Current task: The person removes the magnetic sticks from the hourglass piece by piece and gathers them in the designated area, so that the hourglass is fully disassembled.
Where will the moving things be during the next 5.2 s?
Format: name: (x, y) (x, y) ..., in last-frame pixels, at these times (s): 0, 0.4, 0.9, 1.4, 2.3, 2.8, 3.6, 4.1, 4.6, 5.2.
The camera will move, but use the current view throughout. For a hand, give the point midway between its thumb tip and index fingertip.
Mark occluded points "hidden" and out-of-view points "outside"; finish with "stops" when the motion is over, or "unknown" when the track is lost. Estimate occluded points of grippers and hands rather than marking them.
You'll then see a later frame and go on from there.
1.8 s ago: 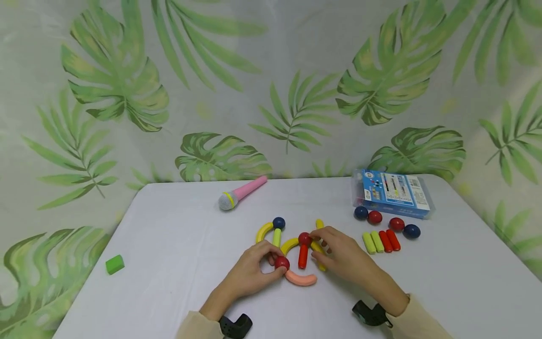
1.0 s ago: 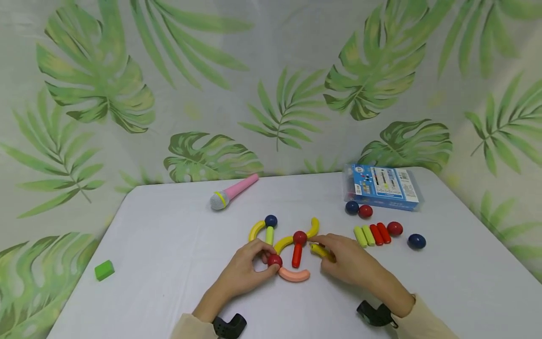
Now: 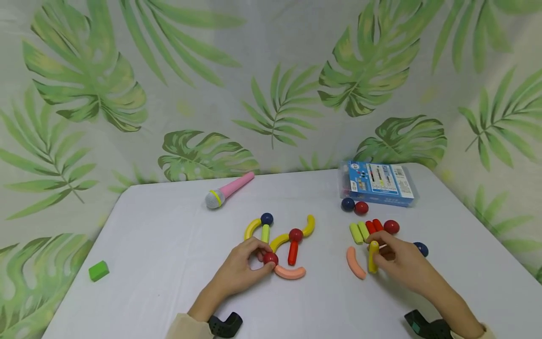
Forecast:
yellow curved magnetic stick: (372, 257) (372, 260) (364, 264) stops
dark blue magnetic ball: (421, 249) (421, 249) (421, 249) (419, 247) (394, 216) (387, 206) (388, 207) (386, 206) (390, 206) (389, 212)
red magnetic ball: (391, 227) (391, 227) (391, 227) (391, 227) (379, 210) (372, 204) (375, 209) (375, 209) (371, 212) (354, 217)
red magnetic ball: (361, 208) (361, 208) (361, 208) (361, 208) (361, 208) (361, 208) (361, 208) (361, 208) (356, 209) (340, 212)
right hand: (371, 249) (372, 259) (364, 256) (412, 245) (386, 213) (386, 208) (395, 216) (388, 217) (380, 218) (377, 212)

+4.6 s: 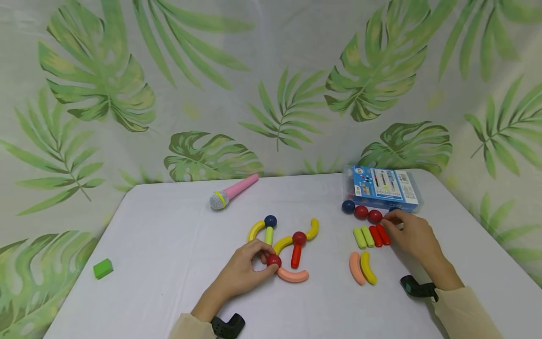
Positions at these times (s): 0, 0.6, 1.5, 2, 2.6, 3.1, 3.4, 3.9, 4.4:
yellow curved magnetic stick: (313, 230) (313, 230) (313, 230) (313, 230) (317, 226) (320, 239) (346, 225) (381, 265) (374, 266)
dark blue magnetic ball: (394, 211) (393, 216) (366, 213) stops
red magnetic ball: (375, 217) (358, 221) stops
red magnetic ball: (361, 213) (344, 216) stops
right hand: (384, 222) (381, 217) (371, 218) (341, 232) (304, 241) (316, 238) (348, 232) (384, 266) (377, 274)

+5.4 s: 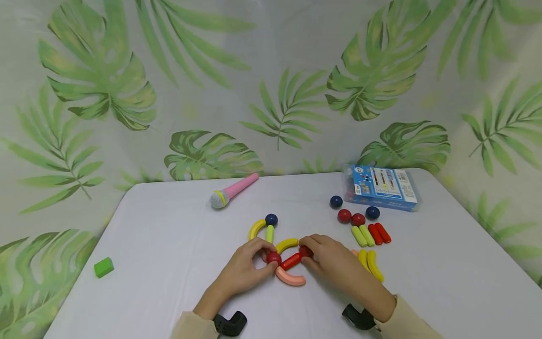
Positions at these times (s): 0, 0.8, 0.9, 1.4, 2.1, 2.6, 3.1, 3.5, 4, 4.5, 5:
yellow curved magnetic stick: (286, 244) (286, 244) (286, 244) (286, 244) (286, 244) (286, 244) (286, 244) (290, 252) (294, 255) (356, 234) (387, 267)
red magnetic ball: (305, 250) (312, 248) (313, 248) (350, 228) (390, 206) stops
right hand: (303, 253) (305, 255) (305, 253) (306, 258) (388, 207) (389, 202) (312, 246) (299, 259) (297, 258) (357, 234) (379, 251)

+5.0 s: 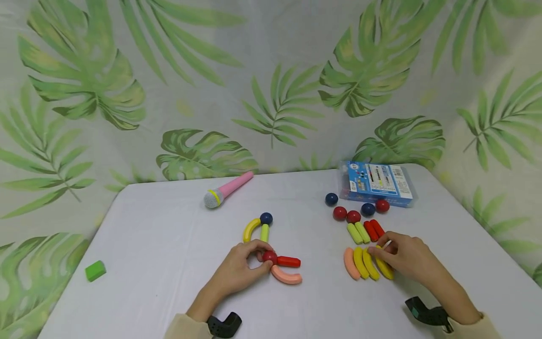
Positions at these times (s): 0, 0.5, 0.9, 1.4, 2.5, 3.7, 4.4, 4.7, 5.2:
short red magnetic stick: (289, 262) (289, 262) (291, 273) (290, 275) (355, 221) (386, 231) stops
right hand: (375, 249) (361, 246) (291, 272) (291, 275) (356, 224) (383, 227) (323, 250) (292, 283) (290, 289)

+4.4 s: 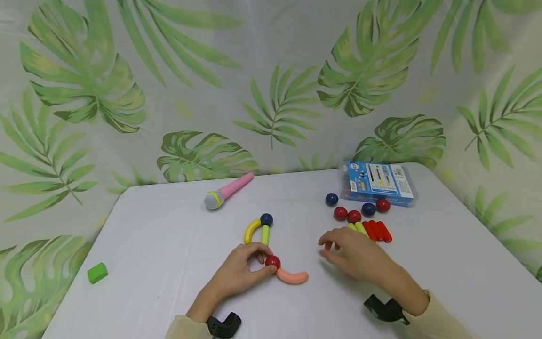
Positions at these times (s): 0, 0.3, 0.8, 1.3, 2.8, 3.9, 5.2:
yellow curved magnetic stick: (252, 227) (252, 227) (252, 227) (252, 227) (252, 227) (252, 227) (266, 241)
red magnetic ball: (273, 263) (273, 264) (271, 260) (271, 261) (271, 260) (276, 263) (305, 240)
pink curved magnetic stick: (292, 278) (286, 281) (287, 287) (299, 300) (389, 263) stops
dark blue magnetic ball: (267, 219) (267, 219) (267, 219) (267, 219) (267, 219) (267, 219) (284, 242)
short lime green magnetic stick: (265, 235) (265, 235) (265, 235) (265, 235) (265, 235) (265, 235) (273, 256)
left hand: (278, 261) (279, 263) (276, 260) (278, 259) (277, 259) (273, 252) (264, 244)
right hand: (323, 250) (292, 283) (290, 289) (299, 297) (388, 258) (313, 253) (307, 241)

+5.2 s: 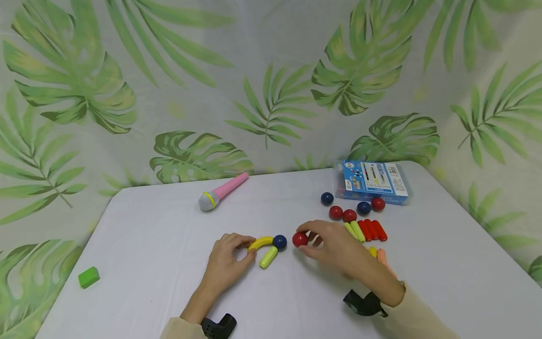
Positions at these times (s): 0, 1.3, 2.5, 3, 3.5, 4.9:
yellow curved magnetic stick: (261, 242) (263, 243) (265, 244) (266, 249) (266, 253) (264, 257)
red magnetic ball: (300, 240) (353, 199) (343, 204) stops
dark blue magnetic ball: (279, 242) (282, 243) (283, 244) (285, 251) (286, 256) (295, 253)
short lime green magnetic stick: (268, 257) (271, 259) (273, 260) (273, 265) (272, 270) (275, 265)
left hand: (259, 245) (261, 246) (263, 248) (264, 251) (268, 254) (273, 263)
right hand: (302, 241) (355, 201) (306, 237) (288, 252) (285, 257) (290, 253)

